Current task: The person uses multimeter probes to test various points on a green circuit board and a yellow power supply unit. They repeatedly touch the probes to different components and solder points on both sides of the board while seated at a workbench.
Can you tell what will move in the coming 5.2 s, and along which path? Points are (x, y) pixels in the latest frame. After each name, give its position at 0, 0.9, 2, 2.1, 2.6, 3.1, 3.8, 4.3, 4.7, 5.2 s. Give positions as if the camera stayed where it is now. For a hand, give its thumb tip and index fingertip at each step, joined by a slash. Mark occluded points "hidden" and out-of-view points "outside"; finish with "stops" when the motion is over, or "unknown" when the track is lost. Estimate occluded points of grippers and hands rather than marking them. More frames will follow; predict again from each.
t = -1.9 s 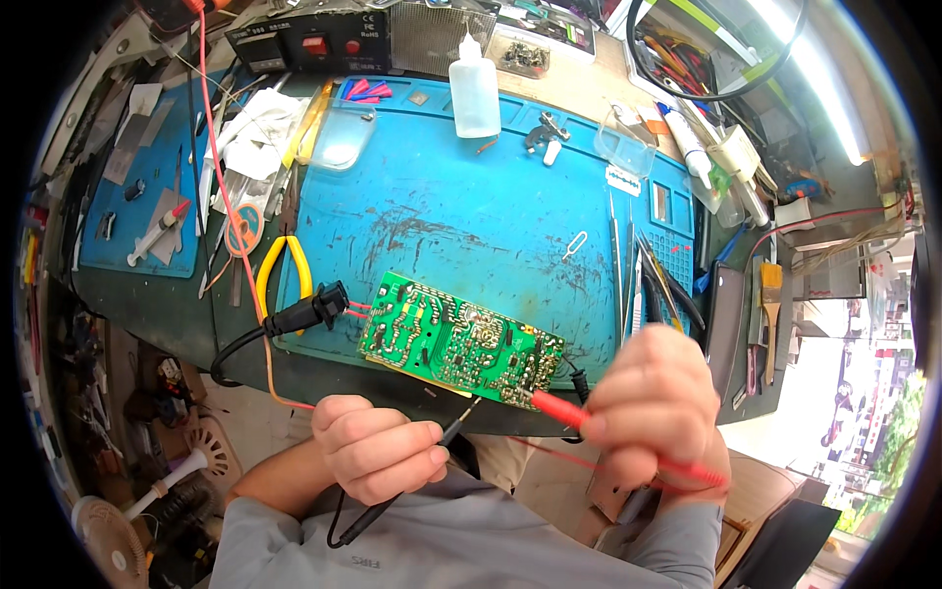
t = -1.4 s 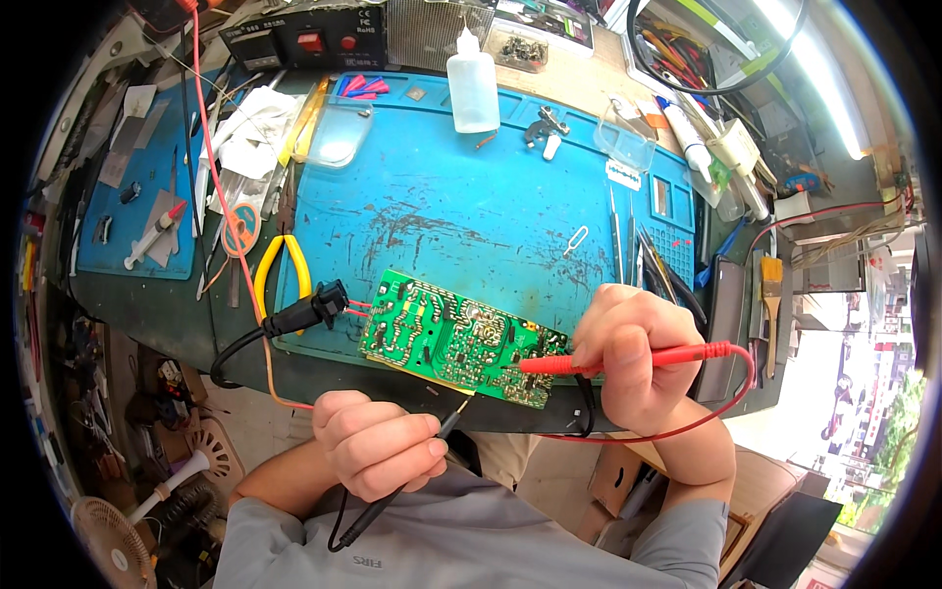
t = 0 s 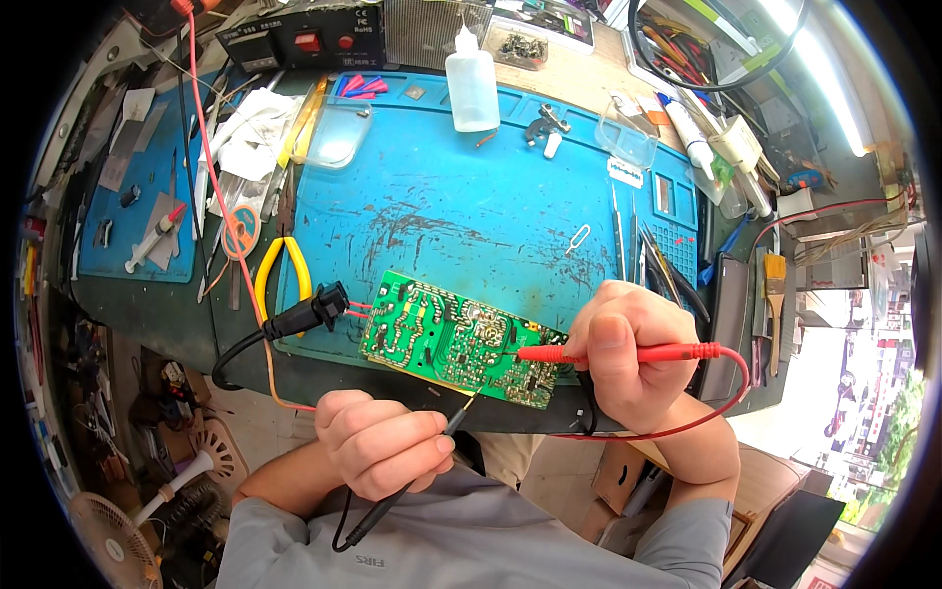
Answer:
red multimeter probe: (615, 353) (645, 348) (640, 346) (638, 344) (639, 336) (637, 332) (631, 325) (633, 331) stops
black multimeter probe: (415, 464) (418, 460) (417, 462) (416, 463) (419, 458) (426, 446) (425, 446) (416, 461) stops
left hand: (450, 452)/(447, 441) (447, 457)/(443, 441) (448, 454)/(442, 441) (448, 452)/(444, 441) (445, 443)/(443, 435) (444, 430)/(451, 425) (447, 431)/(451, 430) (442, 439)/(439, 435) (444, 440)/(444, 433) (444, 449)/(443, 437)
right hand: (571, 321)/(577, 347) (606, 300)/(612, 333) (598, 298)/(608, 333) (597, 294)/(610, 333) (596, 289)/(611, 329) (623, 285)/(615, 329) (609, 283)/(619, 321) (592, 284)/(616, 327) stops

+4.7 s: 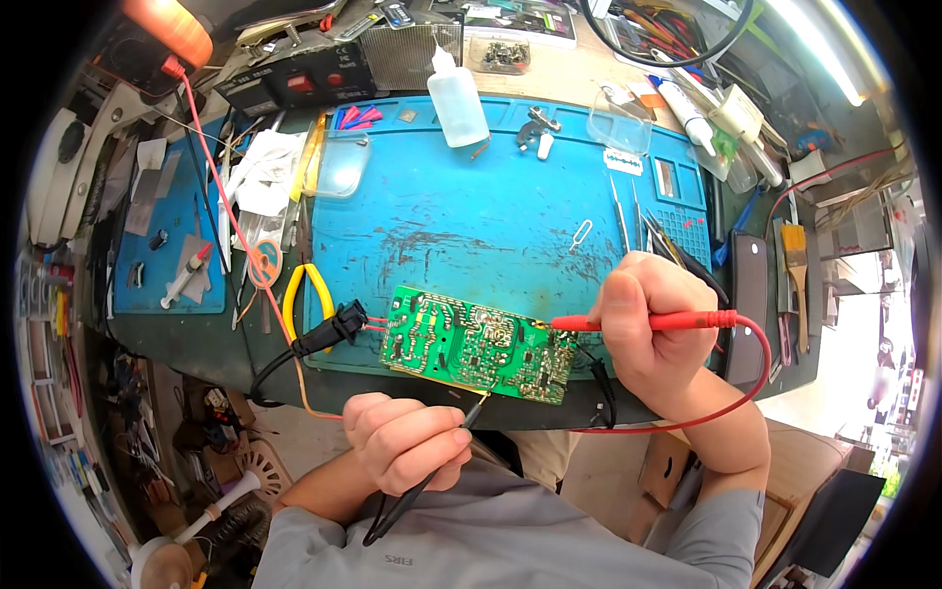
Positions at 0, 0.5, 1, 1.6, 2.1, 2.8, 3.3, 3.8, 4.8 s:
black multimeter probe: (439, 461) (443, 458) (444, 458) (443, 459) (451, 457) (455, 453) (449, 442) (423, 455) (432, 448)
left hand: (465, 440)/(463, 433) (465, 448)/(463, 436) (468, 447)/(465, 437) (467, 449)/(464, 437) (471, 438)/(473, 433) (477, 421)/(480, 423) (465, 425)/(471, 426) (457, 432)/(452, 424) (468, 413)/(468, 409)

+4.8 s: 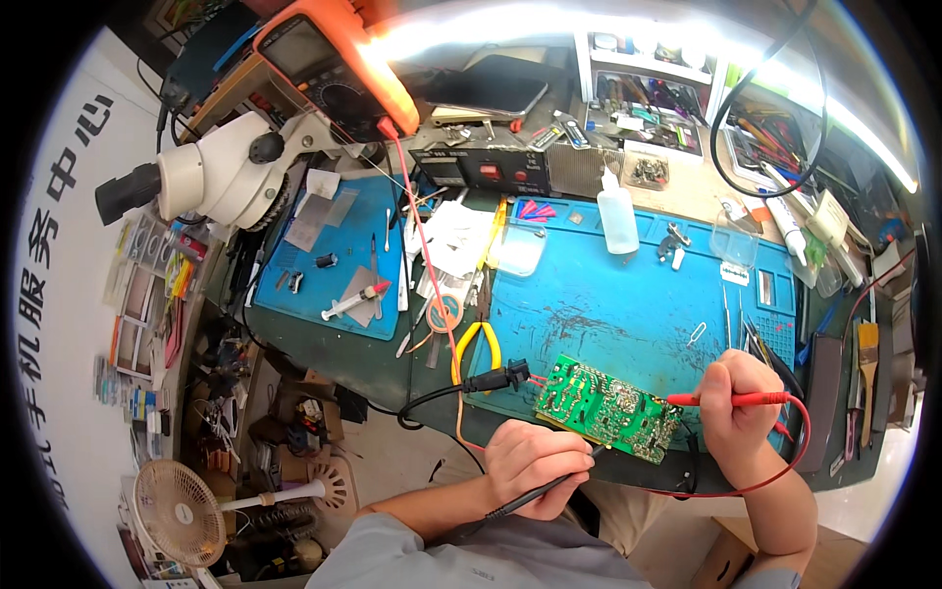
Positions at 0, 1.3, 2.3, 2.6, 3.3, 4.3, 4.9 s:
red multimeter probe: (727, 399) (730, 410) (707, 438) stops
right hand: (710, 367)/(717, 400) (692, 377)/(711, 407) (666, 416)/(684, 434) (670, 419)/(686, 434) (671, 417)/(685, 433) (655, 420)/(679, 438) (666, 419)/(683, 434)

